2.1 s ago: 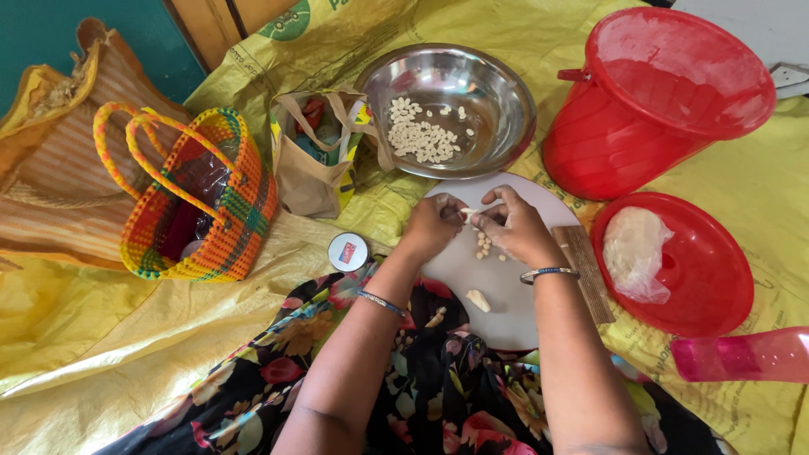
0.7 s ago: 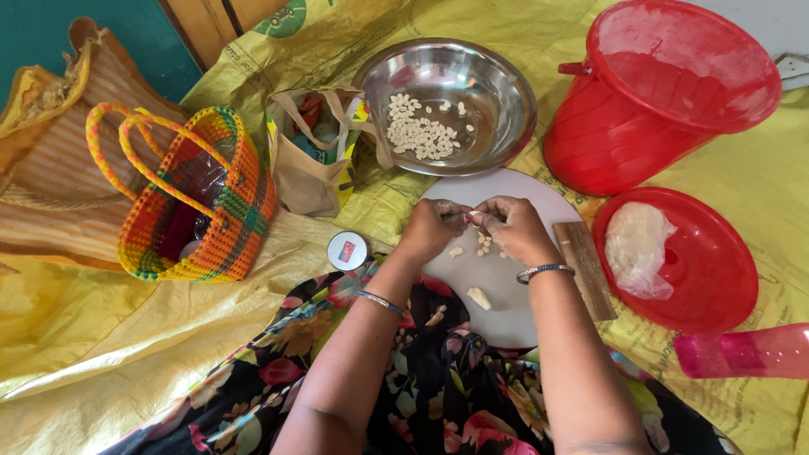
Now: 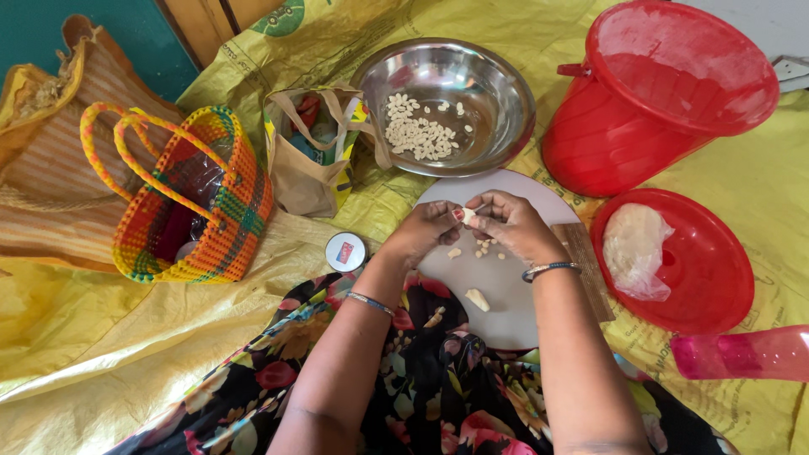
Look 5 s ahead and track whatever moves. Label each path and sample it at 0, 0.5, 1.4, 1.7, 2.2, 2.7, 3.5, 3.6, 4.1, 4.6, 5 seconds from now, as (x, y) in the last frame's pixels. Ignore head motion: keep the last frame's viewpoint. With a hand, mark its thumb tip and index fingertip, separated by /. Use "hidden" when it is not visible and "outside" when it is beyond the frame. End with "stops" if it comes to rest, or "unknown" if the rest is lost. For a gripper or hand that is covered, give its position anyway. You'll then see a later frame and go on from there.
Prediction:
small piece of dough: (468, 216) (472, 196) (479, 192) (488, 196) (483, 182) (480, 174) (475, 187) (477, 194) (476, 204) (482, 205) (476, 199)
left hand: (462, 211)/(467, 215) (462, 196)/(463, 186) (468, 195)/(473, 184) (480, 206)/(488, 187) (477, 191)/(484, 181) (471, 181)/(482, 177) (470, 190)/(480, 185) (471, 199)/(484, 190) (472, 209)/(476, 211) (473, 209)/(485, 198) (472, 202)/(474, 203)
right hand: (472, 220)/(469, 208) (475, 204)/(475, 196) (496, 195)/(487, 195) (497, 198)/(496, 196) (492, 190)/(500, 179) (484, 197)/(488, 179) (485, 196)/(495, 157) (485, 205)/(491, 160) (475, 217)/(484, 162) (477, 206)/(489, 169) (470, 210)/(482, 163)

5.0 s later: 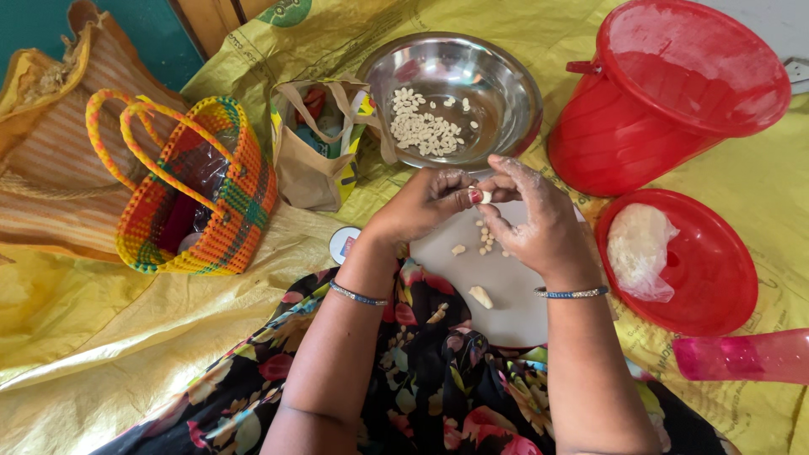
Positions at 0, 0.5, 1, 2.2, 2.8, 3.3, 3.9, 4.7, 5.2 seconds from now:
small piece of dough: (485, 196) (485, 196) (486, 199) (477, 171) (479, 174) (478, 187) (485, 181) (510, 175) (517, 177)
tiny dough ball: hidden hidden hidden (543, 186) (542, 187) (507, 238) hidden hidden hidden
left hand: (480, 198)/(482, 200) (476, 198)/(480, 198) (474, 201)/(478, 198) (469, 176)/(477, 177) (474, 179)/(478, 176) (478, 197)/(479, 185) (478, 187)/(479, 183) (491, 186)/(508, 163) (506, 183)/(510, 171)
right hand: (480, 206)/(495, 159) (481, 209)/(498, 166) (482, 202)/(501, 168) (572, 192)/(558, 178) (566, 191)/(550, 177) (507, 249)/(505, 241) (494, 194)/(497, 176) (517, 179)/(517, 167) (525, 185)/(526, 172)

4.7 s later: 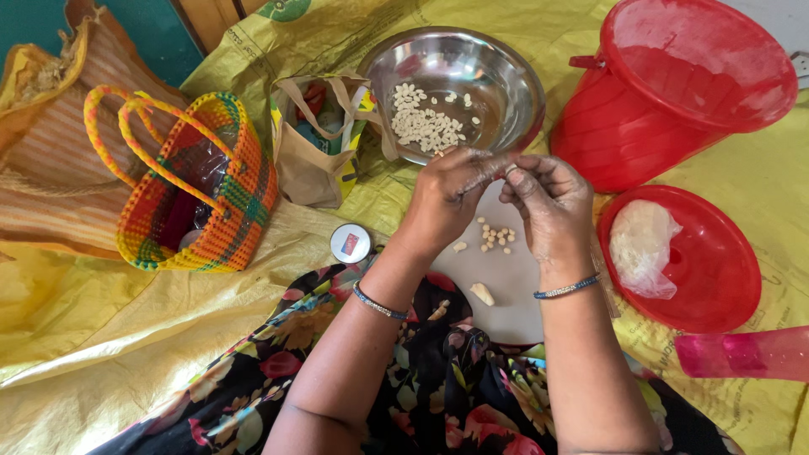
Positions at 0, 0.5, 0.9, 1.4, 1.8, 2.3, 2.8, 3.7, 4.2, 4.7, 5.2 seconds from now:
small piece of dough: (511, 169) (518, 171) (518, 169) (502, 178) (502, 191) (504, 189) (499, 242) hidden hidden hidden hidden
small piece of dough: (460, 246) (460, 246) (460, 246) (460, 246) (460, 246) (460, 246) (460, 246) (460, 244) (479, 193) (491, 182) (488, 182)
left hand: (491, 180)/(509, 157) (506, 178)/(511, 165) (508, 186)/(518, 171) (497, 184)/(502, 187) (499, 193)/(512, 190) (505, 195)/(511, 189) (485, 187)/(477, 171) (473, 194)/(467, 191) (460, 188)/(461, 180) (474, 181)/(479, 172) (471, 184)/(476, 175)
right hand: (518, 173)/(518, 161) (525, 180)/(527, 166) (518, 179)/(528, 171) (510, 193)/(518, 157) (503, 193)/(529, 156) (498, 192)/(543, 140) (498, 266)/(499, 250) (461, 251)/(455, 236) (486, 194)/(484, 186) (488, 187)/(498, 172) (492, 183)/(495, 172)

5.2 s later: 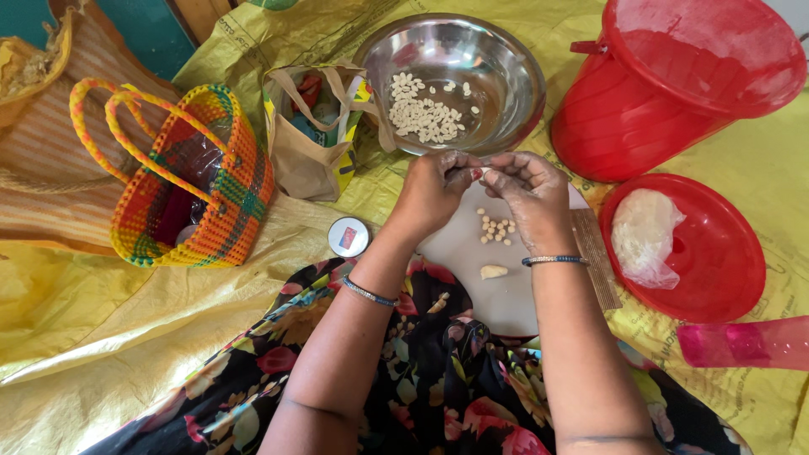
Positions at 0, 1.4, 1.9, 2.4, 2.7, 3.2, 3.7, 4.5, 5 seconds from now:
small piece of dough: (484, 171) (499, 159) (493, 160) (495, 173) (486, 184) (482, 197) (471, 184) (480, 188) (487, 187)
left hand: (470, 175)/(476, 165) (495, 170)/(500, 150) (492, 168)/(493, 155) (497, 180)/(500, 176) (492, 192)/(493, 188) (485, 193)/(501, 190) (490, 182)/(492, 186) (485, 185)/(493, 182) (492, 189)/(499, 188)
right hand: (492, 174)/(495, 163) (510, 168)/(505, 151) (510, 170)/(510, 153) (511, 182)/(533, 143) (508, 190)/(513, 142) (493, 206)/(521, 164) (494, 197)/(515, 142) stops

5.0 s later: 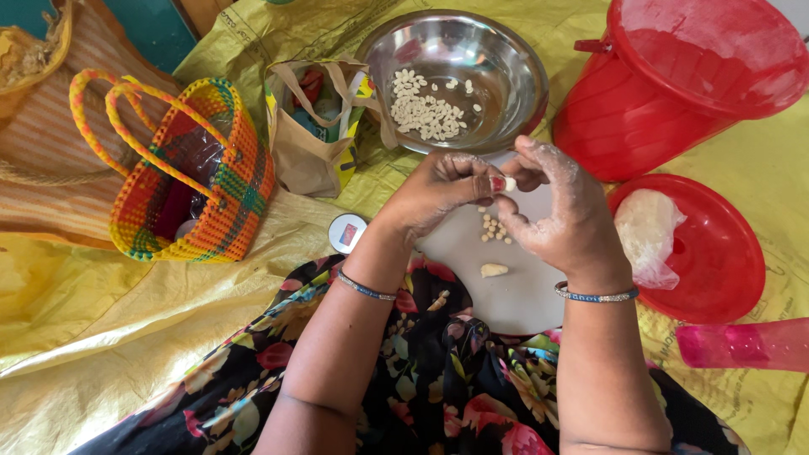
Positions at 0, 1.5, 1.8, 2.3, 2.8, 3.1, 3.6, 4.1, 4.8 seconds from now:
elongated lump of dough: (493, 269) (493, 269) (493, 269) (493, 269) (479, 246) (472, 247) (469, 203) (467, 234) (484, 274)
small piece of dough: (508, 183) (487, 154) (484, 162) (487, 160) hidden hidden hidden hidden hidden
small piece of dough: hidden hidden hidden hidden hidden hidden hidden (431, 182) (466, 184)
tiny dough ball: hidden (528, 175) (514, 213) (513, 218) hidden hidden hidden hidden hidden
left hand: (495, 186)/(502, 185) (484, 161)/(492, 157) (482, 170)/(487, 158) (483, 166)/(475, 176) (469, 186)/(471, 174) (470, 195)/(466, 189) (453, 209)/(448, 202) (432, 187)/(428, 170) (468, 183)/(461, 183)
right hand: (502, 198)/(525, 142) (540, 174)/(532, 163) (514, 210)/(517, 205) (518, 206)/(522, 204) (488, 245)/(494, 238) (472, 259)/(476, 244) (463, 216)/(470, 195) (471, 244)/(467, 228) (468, 200)/(475, 185)

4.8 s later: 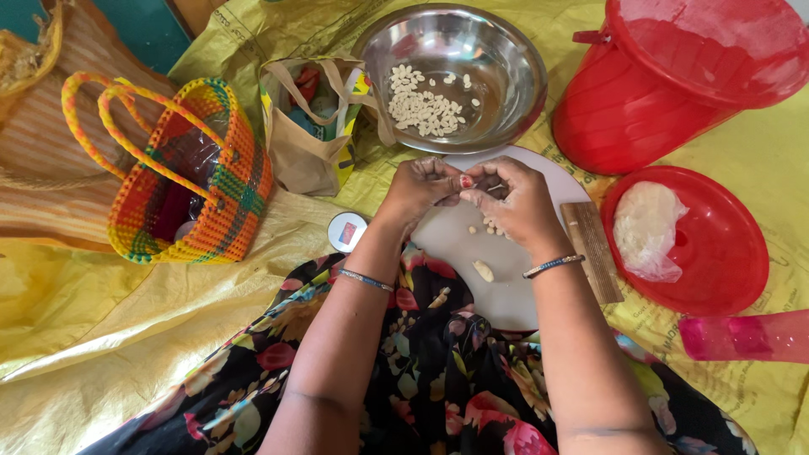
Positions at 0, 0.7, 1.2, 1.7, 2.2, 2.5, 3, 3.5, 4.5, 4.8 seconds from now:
small piece of dough: (465, 181) (474, 164) (496, 156) (496, 156) (507, 157) (512, 160) (495, 163) (495, 182) stops
left hand: (467, 180)/(460, 180) (474, 170)/(473, 158) (482, 171)/(493, 148) (486, 166)/(491, 147) (496, 168)/(504, 145) (502, 168)/(514, 149) (495, 172)/(505, 165) (485, 181)/(498, 173) (483, 178)/(485, 183) (490, 177)/(489, 176)
right hand: (467, 197)/(474, 182) (483, 177)/(488, 143) (506, 160)/(509, 150) (514, 161)/(510, 153) (522, 167)/(530, 156) (523, 169)/(535, 152) (498, 179)/(513, 145) (492, 189)/(506, 149) (487, 184)/(507, 135) (493, 183)/(518, 148)

